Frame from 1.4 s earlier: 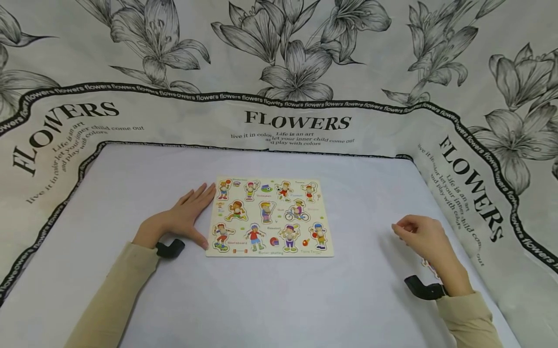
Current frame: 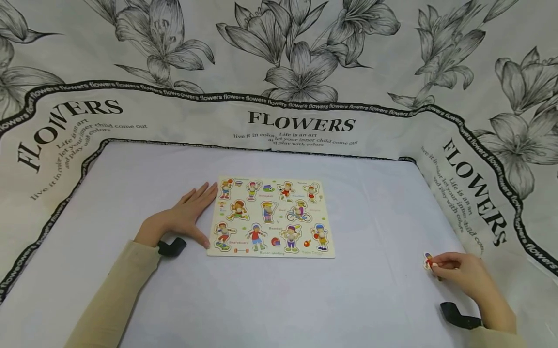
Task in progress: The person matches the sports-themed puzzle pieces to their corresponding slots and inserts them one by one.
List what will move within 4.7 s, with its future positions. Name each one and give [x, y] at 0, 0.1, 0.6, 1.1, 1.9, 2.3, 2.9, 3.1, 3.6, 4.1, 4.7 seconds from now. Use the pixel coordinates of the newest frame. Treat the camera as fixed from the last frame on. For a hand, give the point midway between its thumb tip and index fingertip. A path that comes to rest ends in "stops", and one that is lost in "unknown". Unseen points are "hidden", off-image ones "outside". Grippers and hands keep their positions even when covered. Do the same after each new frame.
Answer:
roller-skating child puzzle piece: [434, 266] [434, 265] [434, 266] [423, 261] [395, 245] [379, 240] [357, 232] [350, 229] [331, 224] [307, 218] [280, 222]
right hand: [438, 265] [438, 265] [438, 265] [428, 261] [401, 246] [385, 239] [365, 232] [358, 229] [338, 223] [314, 220] [288, 222]

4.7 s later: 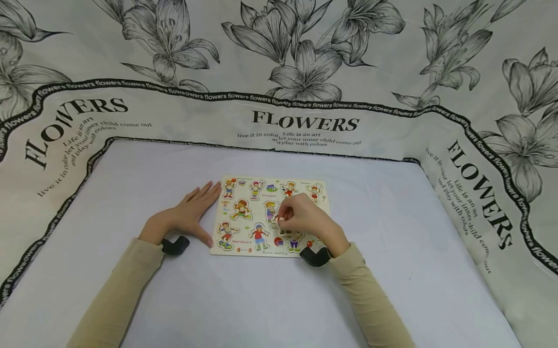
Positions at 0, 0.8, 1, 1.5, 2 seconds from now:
roller-skating child puzzle piece: [283, 221] [258, 237] stops
right hand: [290, 222] [269, 236] [269, 237] [268, 237] [265, 234]

